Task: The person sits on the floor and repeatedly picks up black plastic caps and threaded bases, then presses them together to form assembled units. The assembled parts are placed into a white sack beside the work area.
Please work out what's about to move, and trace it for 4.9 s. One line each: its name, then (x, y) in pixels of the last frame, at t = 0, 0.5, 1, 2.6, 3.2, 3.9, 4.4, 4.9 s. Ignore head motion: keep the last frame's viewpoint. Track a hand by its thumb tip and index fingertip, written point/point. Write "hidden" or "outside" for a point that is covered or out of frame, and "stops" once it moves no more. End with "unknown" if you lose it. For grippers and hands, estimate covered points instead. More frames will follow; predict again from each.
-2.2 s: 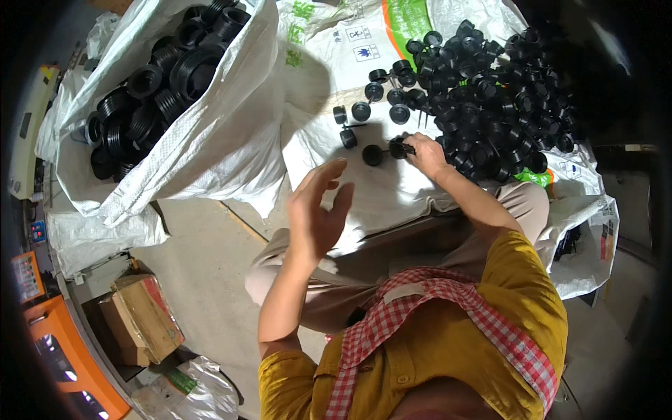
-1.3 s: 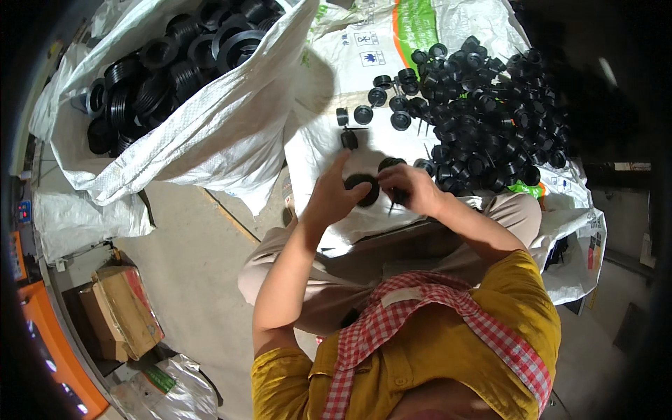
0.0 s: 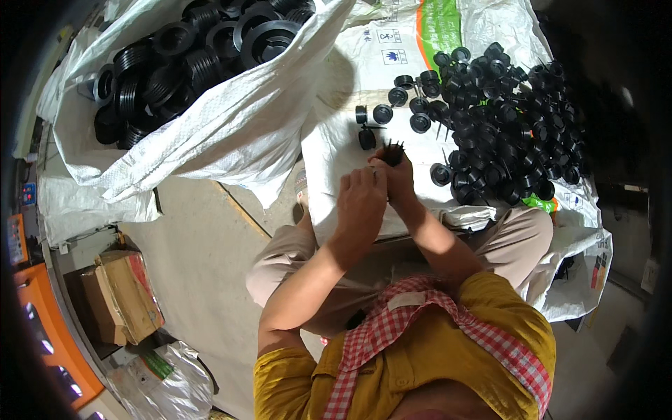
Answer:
bundle of black plastic sprues: (393, 153) (376, 137) (397, 194) (464, 240) (416, 156) (578, 260) hidden hidden
black threaded plastic cap: (231, 175) (30, 198) hidden hidden hidden hidden hidden hidden
black threaded plastic cap: (318, 261) (28, 253) hidden hidden hidden hidden hidden hidden
black threaded plastic cap: (366, 139) (365, 140) (376, 205) (322, 179) hidden hidden hidden hidden
black threaded plastic cap: (361, 113) (361, 113) (370, 145) (463, 269) hidden hidden hidden hidden
left hand: (367, 193)/(377, 161) (71, 165)/(27, 175) (382, 181)/(382, 169) (347, 181)/(346, 164) (403, 204)/(412, 190) (186, 105)/(150, 54) (387, 216)/(401, 187) (421, 238)/(429, 216)
right hand: (373, 156)/(374, 153) (363, 143)/(375, 141) (382, 204)/(383, 196) (466, 266)/(461, 256) (409, 160)/(413, 160) (571, 261)/(586, 260) (565, 180)/(571, 176) (534, 138)/(545, 145)

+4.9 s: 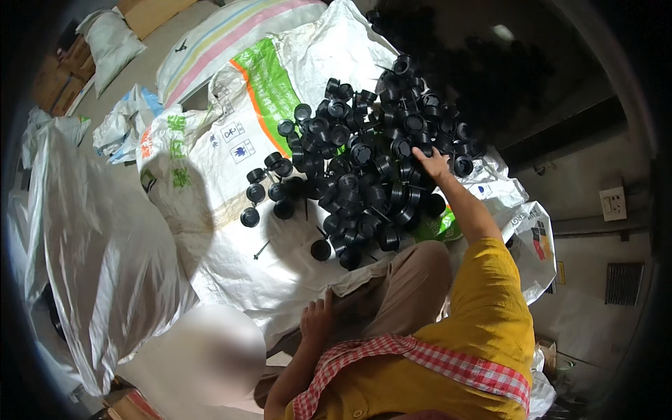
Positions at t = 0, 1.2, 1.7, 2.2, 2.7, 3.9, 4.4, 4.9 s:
pile of black plastic caps: (362, 163) (301, 185) (281, 204) (299, 189) (307, 210) (291, 220) stops
black threaded plastic cap: hidden hidden hidden hidden hidden (304, 316) (287, 321) hidden
left hand: (331, 310)/(327, 289) (332, 318)/(328, 295) (336, 313)/(334, 292) (353, 318)/(342, 294) (347, 311)/(338, 290) (302, 319)/(300, 308) (305, 332)/(293, 310) unknown
right hand: (410, 152)/(429, 147) (353, 136)/(359, 121) (286, 157)/(287, 146) (208, 174)/(199, 148) (246, 213)/(238, 211) (320, 318)/(322, 317) (288, 295)/(285, 299) (306, 261)/(300, 239)

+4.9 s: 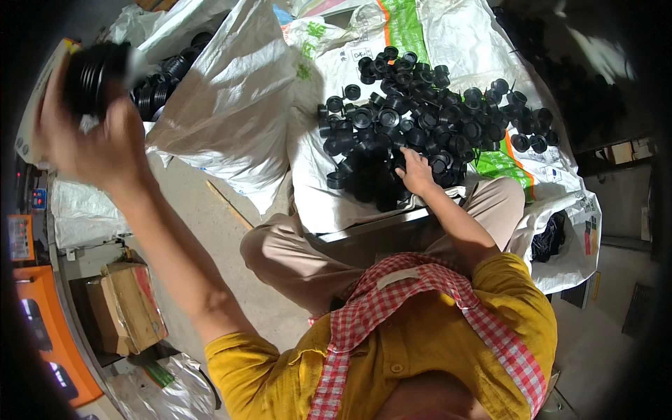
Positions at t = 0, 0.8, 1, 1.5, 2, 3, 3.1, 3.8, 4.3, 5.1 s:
black threaded plastic cap: (400, 166) (381, 169) (384, 183) (395, 206) (363, 187) (216, 130) (153, 118) hidden hidden hidden
black threaded plastic cap: hidden hidden (430, 174) (439, 210) (447, 250) hidden hidden hidden hidden hidden
black threaded plastic cap: hidden hidden hidden hidden hidden (395, 164) (391, 165) (348, 147) (385, 196) (390, 184)
small bunch of black plastic sprues: (424, 193) (422, 209) (425, 210) (432, 212) hidden hidden hidden (394, 160) (412, 197) (419, 159)
left hand: (117, 77)/(72, 61) (392, 171)/(386, 159) (395, 192)/(394, 170) (392, 203)/(410, 201) (379, 193)/(381, 176) (257, 145)/(196, 135) (183, 102)/(99, 132) (353, 149)/(350, 134) (381, 204)/(382, 191) (393, 188)/(390, 164)
right hand: (405, 170)/(408, 149) (403, 188)/(403, 175) (429, 172)/(431, 152) (411, 214)/(411, 199) (436, 200)/(436, 225) (395, 174)/(395, 152) (391, 177)/(392, 153) (404, 145)/(401, 131) (399, 203)/(405, 197) (397, 155)/(390, 159)

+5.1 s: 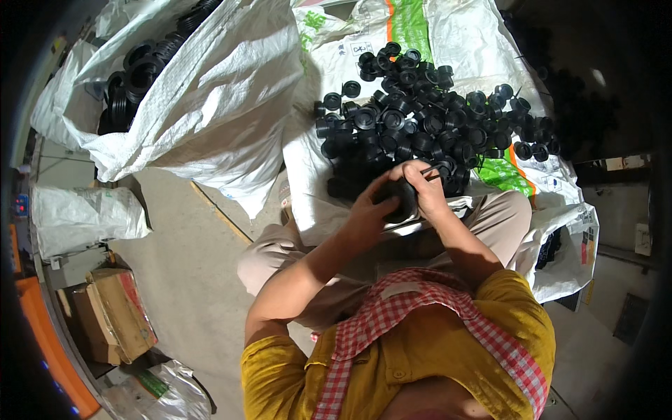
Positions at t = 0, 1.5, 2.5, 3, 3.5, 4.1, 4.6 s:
black threaded plastic cap: hidden (381, 216) (394, 212) (60, 138) hidden hidden hidden
black threaded plastic cap: hidden hidden hidden hidden (377, 195) (396, 238) (381, 208)
black threaded plastic cap: hidden hidden hidden hidden (405, 190) (421, 269) (399, 218)
small bunch of black plastic sprues: (429, 173) (416, 214) (419, 179) (418, 199) (417, 220) (426, 231) (433, 197)
left hand: (402, 206)/(396, 178) (378, 223)/(391, 203) (395, 215)/(393, 184) unknown
right hand: (407, 169)/(397, 172) (410, 211)/(403, 190) (399, 175)/(395, 173) (397, 174)/(386, 168) (403, 210)/(401, 201) (406, 254)/(416, 243) (402, 189)/(400, 184)

